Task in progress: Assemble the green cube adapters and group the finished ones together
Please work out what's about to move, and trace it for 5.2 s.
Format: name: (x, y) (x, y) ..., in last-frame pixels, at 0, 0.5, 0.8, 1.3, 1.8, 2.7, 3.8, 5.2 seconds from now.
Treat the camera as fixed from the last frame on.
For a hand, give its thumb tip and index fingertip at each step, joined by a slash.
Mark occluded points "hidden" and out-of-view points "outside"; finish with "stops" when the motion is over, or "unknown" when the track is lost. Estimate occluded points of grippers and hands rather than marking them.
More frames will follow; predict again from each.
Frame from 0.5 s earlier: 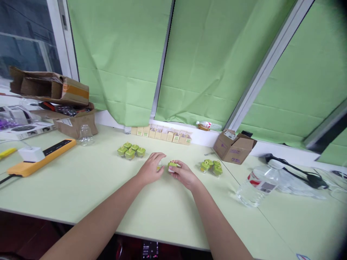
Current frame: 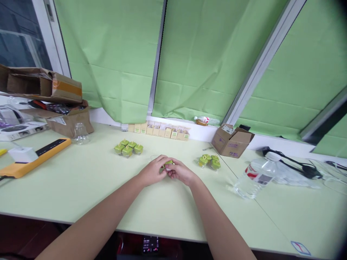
left hand: (165, 170)/(174, 161) (165, 171)/(176, 161) (167, 170)/(175, 161) (166, 171)/(175, 161) (170, 171)/(173, 162) (168, 169)/(168, 160) (168, 169)/(172, 160) (166, 167)/(167, 157)

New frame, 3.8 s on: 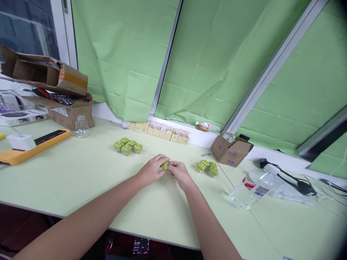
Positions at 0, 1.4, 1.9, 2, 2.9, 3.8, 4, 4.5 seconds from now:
left hand: (166, 170)/(171, 162) (165, 169)/(166, 159) (162, 169)/(163, 159) (162, 169)/(164, 160) (162, 169)/(167, 161) (160, 168)/(168, 162) stops
right hand: (165, 166)/(165, 167) (174, 159)/(176, 159) (173, 159)/(173, 158) (170, 160)/(172, 159) (167, 166)/(164, 165) (165, 164)/(161, 167) (164, 163)/(162, 163) (164, 164)/(161, 164)

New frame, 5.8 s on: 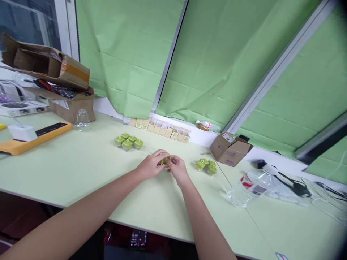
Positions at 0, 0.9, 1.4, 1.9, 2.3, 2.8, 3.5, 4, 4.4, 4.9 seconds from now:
green square lid with ring: (165, 160) (169, 158) (168, 158) (161, 152) (162, 154) stops
small white cube insert: (172, 165) (172, 165) (172, 165) (172, 165) (171, 161) (170, 158) (169, 157) stops
left hand: (164, 164)/(172, 157) (165, 160)/(168, 155) (166, 157)/(167, 159) (161, 152)/(159, 153) stops
right hand: (165, 158)/(165, 159) (167, 158)/(167, 158) (167, 157)/(167, 155) (175, 156)/(175, 154) (170, 165)/(170, 157) (173, 162)/(170, 154) (171, 156)/(168, 153) stops

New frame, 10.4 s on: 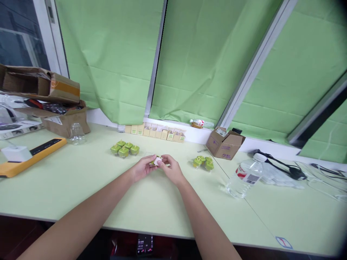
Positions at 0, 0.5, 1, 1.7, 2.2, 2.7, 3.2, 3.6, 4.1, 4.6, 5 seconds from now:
green square lid with ring: (155, 162) (153, 161) (155, 162) (154, 163) (156, 165) (155, 163) (157, 160) (157, 160) (157, 165) (159, 168) (165, 165)
small white cube insert: (158, 161) (156, 159) (158, 162) (158, 162) (160, 164) (158, 164) (156, 163) (157, 164) (159, 170) (159, 174) (164, 169)
left hand: (156, 156)/(159, 158) (154, 153)/(158, 156) (157, 155)/(161, 160) (157, 155)/(160, 160) (159, 158)/(160, 162) (158, 158)/(158, 162) (156, 155)/(158, 159) (157, 155)/(159, 160) (163, 165)/(162, 166) (164, 166)/(164, 170) (164, 171)/(167, 166)
right hand: (159, 162)/(160, 157) (161, 162)/(161, 161) (161, 159)/(159, 160) (160, 162)/(159, 158) (158, 164)/(158, 160) (157, 164)/(157, 160) (158, 164)/(161, 160) (161, 165)/(162, 161) (162, 161)/(160, 161) (162, 163)/(161, 165) (166, 160)/(165, 161)

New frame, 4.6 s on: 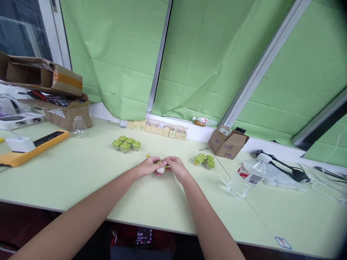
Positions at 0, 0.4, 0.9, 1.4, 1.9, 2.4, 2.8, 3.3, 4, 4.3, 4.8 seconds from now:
green square lid with ring: (161, 164) (166, 161) (161, 160) (165, 157) (167, 158) (166, 157) (163, 161) (160, 164) (198, 168) (205, 166) (206, 165)
small clear plastic cup: (148, 155) (148, 155) (148, 155) (151, 156) (154, 157) (156, 163) (158, 166) (157, 167) (198, 174) (204, 170) (205, 170)
left hand: (166, 162)/(165, 167) (166, 167)/(168, 163) (167, 165)/(167, 159) (163, 161)/(162, 153) (156, 159)/(152, 145) (159, 167)/(158, 153) (162, 172)/(159, 165) (162, 172)/(161, 165) (161, 171)/(161, 165) (161, 171)/(161, 165) (146, 152)/(144, 142)
right hand: (164, 160)/(163, 162) (168, 157)/(167, 158) (163, 157)/(163, 158) (168, 153)/(165, 155) (171, 153)/(168, 155) (170, 153)/(167, 155) (165, 156)/(162, 157) (163, 160)/(159, 161) (201, 167)/(199, 165) (211, 162)/(210, 161) (183, 154)/(181, 156)

